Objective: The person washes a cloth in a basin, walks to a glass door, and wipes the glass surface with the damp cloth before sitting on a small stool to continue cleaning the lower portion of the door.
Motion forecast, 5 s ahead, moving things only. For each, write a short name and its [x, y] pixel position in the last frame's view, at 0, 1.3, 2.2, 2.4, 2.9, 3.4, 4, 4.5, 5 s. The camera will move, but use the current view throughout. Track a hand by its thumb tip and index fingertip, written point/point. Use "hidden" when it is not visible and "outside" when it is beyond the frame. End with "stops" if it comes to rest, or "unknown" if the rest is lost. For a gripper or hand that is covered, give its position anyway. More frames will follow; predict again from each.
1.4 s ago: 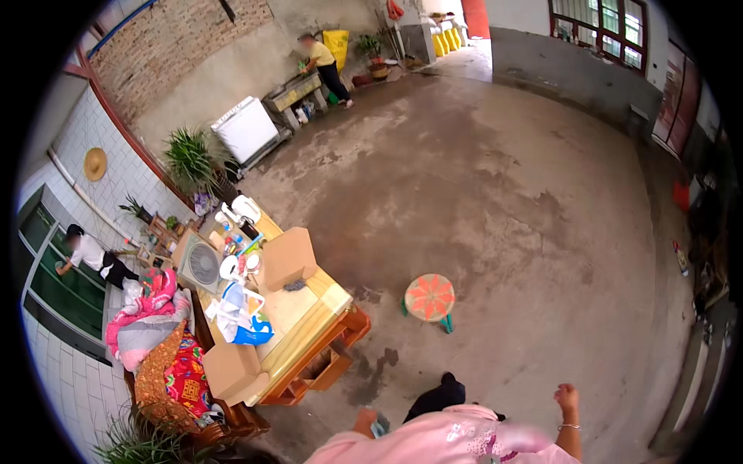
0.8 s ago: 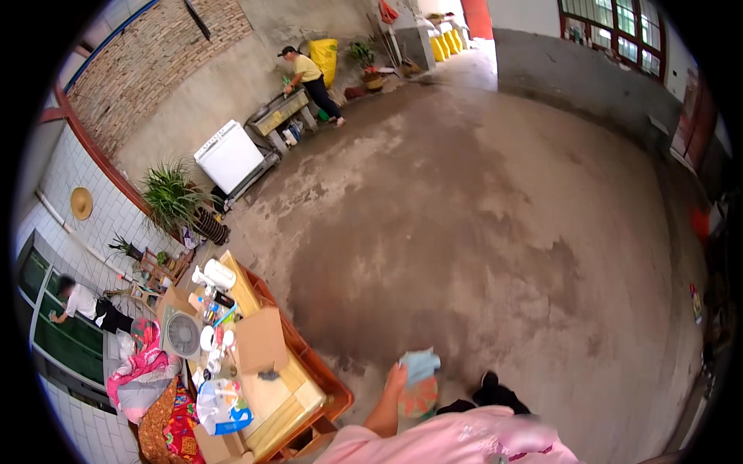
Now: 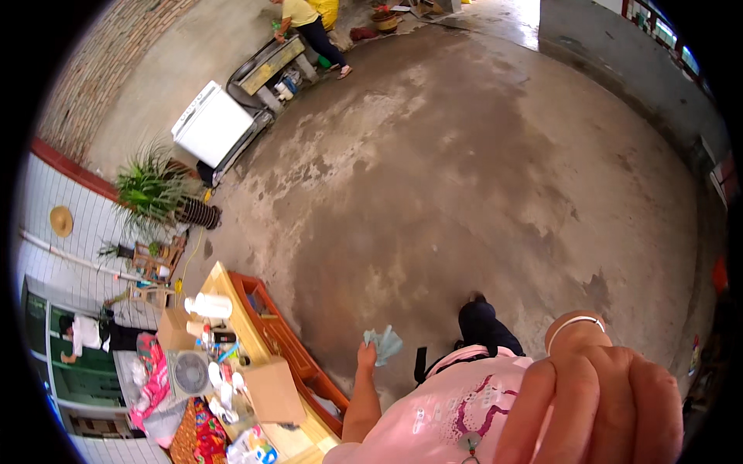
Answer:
light blue cloth: [384, 343] [264, 164] [237, 147] [228, 122] [225, 75] [239, 58] [251, 72] [247, 66] [248, 67]
left hand: [373, 340]/[371, 340] [254, 166]/[257, 170] [228, 149]/[229, 151] [222, 121]/[225, 124] [223, 72]/[224, 73] [231, 59]/[232, 60] [250, 76]/[250, 74] [247, 61]/[248, 62] [245, 70]/[246, 70]

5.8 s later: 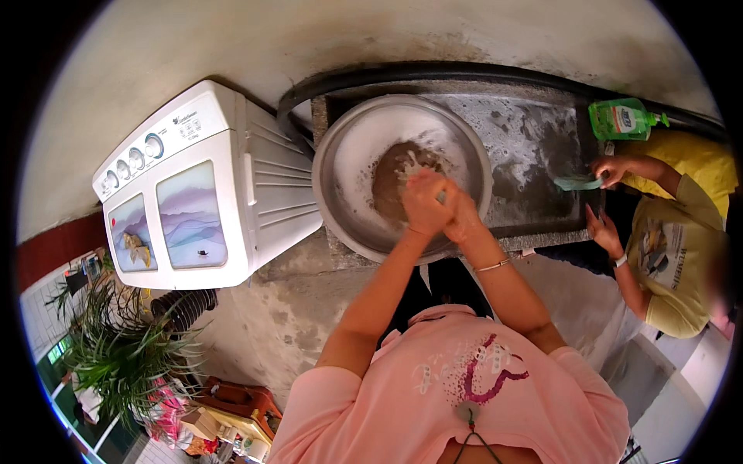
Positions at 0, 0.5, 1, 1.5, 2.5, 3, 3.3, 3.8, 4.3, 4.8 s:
light blue cloth: [440, 196] [418, 174] [427, 183] [429, 180] [516, 167] [495, 178] [506, 178] [507, 179] [562, 197] [544, 187]
left hand: [447, 180]/[442, 190] [419, 190]/[414, 190] [432, 167]/[413, 164] [432, 184]/[424, 187] [479, 164]/[466, 146] [431, 240]/[422, 229] [441, 233]/[437, 225] [462, 234]/[461, 226] [533, 197]/[542, 173] [542, 193]/[543, 173]
right hand: [437, 186]/[424, 172] [426, 183]/[427, 183] [439, 164]/[421, 164] [428, 160]/[423, 168] [535, 175]/[529, 177] [492, 206]/[491, 200] [517, 149]/[515, 143] [508, 205]/[503, 199] [587, 210]/[584, 197] [545, 194]/[548, 173]

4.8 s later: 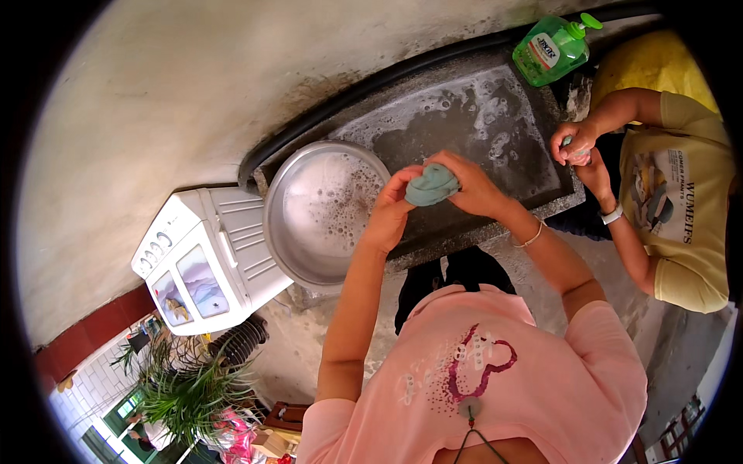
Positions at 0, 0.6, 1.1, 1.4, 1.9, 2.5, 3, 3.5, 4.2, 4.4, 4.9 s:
light blue cloth: [431, 186] [425, 200] [428, 182] [412, 172] [433, 236] [432, 168] [433, 180] [409, 187] [429, 328] [436, 369] [436, 409]
left hand: [426, 194]/[425, 172] [433, 201]/[444, 206] [413, 192]/[413, 175] [408, 176]/[402, 163] [422, 210]/[470, 210] [421, 185]/[416, 163] [419, 149]/[422, 143] [410, 210]/[394, 191] [426, 341]/[421, 329] [426, 377]/[423, 364] [424, 424]/[419, 410]
right hand: [441, 191]/[431, 168] [432, 172]/[433, 168] [429, 204]/[441, 195] [429, 192]/[439, 166] [443, 194]/[439, 197] [443, 175]/[433, 155] [429, 216]/[433, 203] [437, 192]/[440, 181] [446, 332]/[442, 326] [455, 365]/[454, 360] [432, 406]/[427, 403]

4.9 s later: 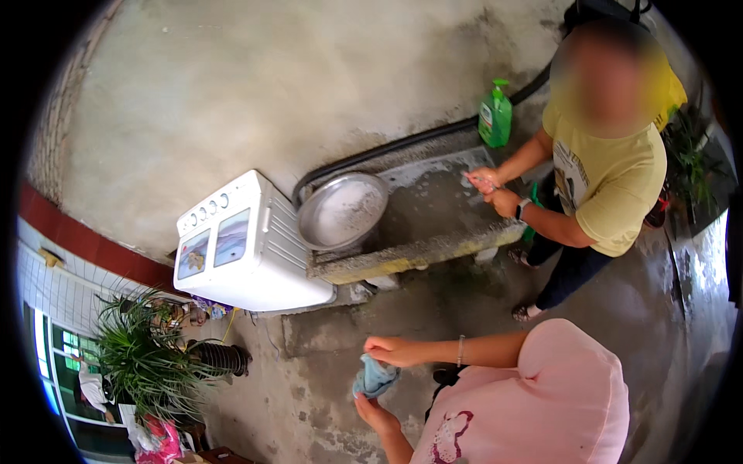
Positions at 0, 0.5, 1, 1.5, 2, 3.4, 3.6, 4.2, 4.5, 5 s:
light blue cloth: [375, 375] [377, 403] outside outside outside hidden hidden hidden hidden hidden
left hand: [358, 392]/[359, 381] [386, 403]/[375, 397] outside outside outside unknown
right hand: [370, 354]/[367, 355] [372, 392]/[370, 389] [350, 451]/[348, 448] outside outside unknown

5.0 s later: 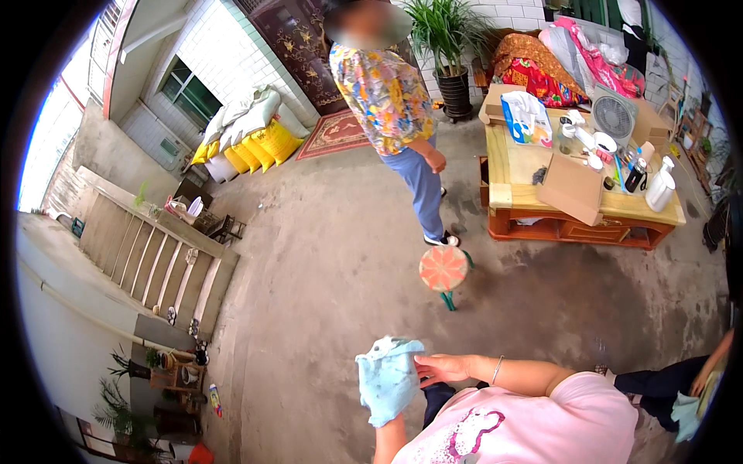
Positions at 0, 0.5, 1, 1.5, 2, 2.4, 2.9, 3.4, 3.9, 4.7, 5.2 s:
light blue cloth: [388, 376] [313, 316] [315, 268] [311, 251] [253, 236] [264, 222] [296, 175] [296, 157] [308, 129] [331, 85] [337, 73]
left hand: [413, 360]/[411, 351] [324, 311]/[320, 301] [313, 252]/[325, 256] [312, 244]/[317, 246] [255, 226]/[265, 221] [261, 210]/[271, 206] [300, 165]/[309, 166] [304, 153]/[311, 153] [317, 126]/[319, 126] [328, 88]/[336, 87] [336, 76]/[340, 77]
right hand: [416, 361]/[407, 374] [330, 309]/[328, 312] [338, 259]/[337, 263] [334, 264]/[332, 266] [261, 248]/[257, 245] [287, 224]/[288, 228] [314, 158]/[312, 163] [297, 152]/[296, 148] [313, 121]/[316, 124] [331, 83]/[331, 82] [332, 74]/[333, 75]

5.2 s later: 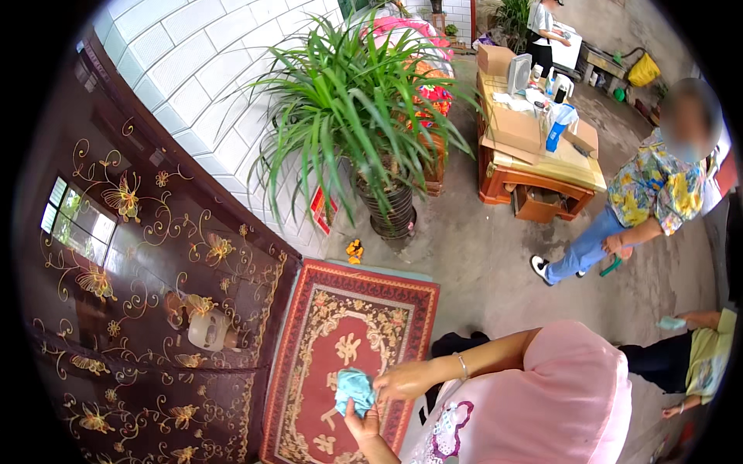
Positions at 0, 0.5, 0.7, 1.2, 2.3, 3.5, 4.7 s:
light blue cloth: [354, 391] [262, 392] [219, 388] [148, 367] [123, 403] [175, 365] [152, 283]
maroon embroidered mesh curtain panel: [145, 415] [145, 415] [145, 415] [145, 415] [119, 422] hidden hidden
maroon embroidered mesh curtain panel: [157, 267] [157, 267] [157, 267] [157, 267] [196, 269] [215, 322] [215, 346]
left hand: [349, 399]/[350, 389] [254, 398]/[257, 389] [213, 391]/[218, 387] [145, 366]/[147, 363] [120, 406]/[116, 404] [168, 365]/[173, 368] [146, 280]/[150, 279]
right hand: [394, 399]/[390, 400] [322, 363]/[322, 362] [264, 350]/[266, 349] [143, 365]/[140, 364] [123, 284]/[124, 279] [115, 283]/[121, 283] [140, 348]/[149, 350]

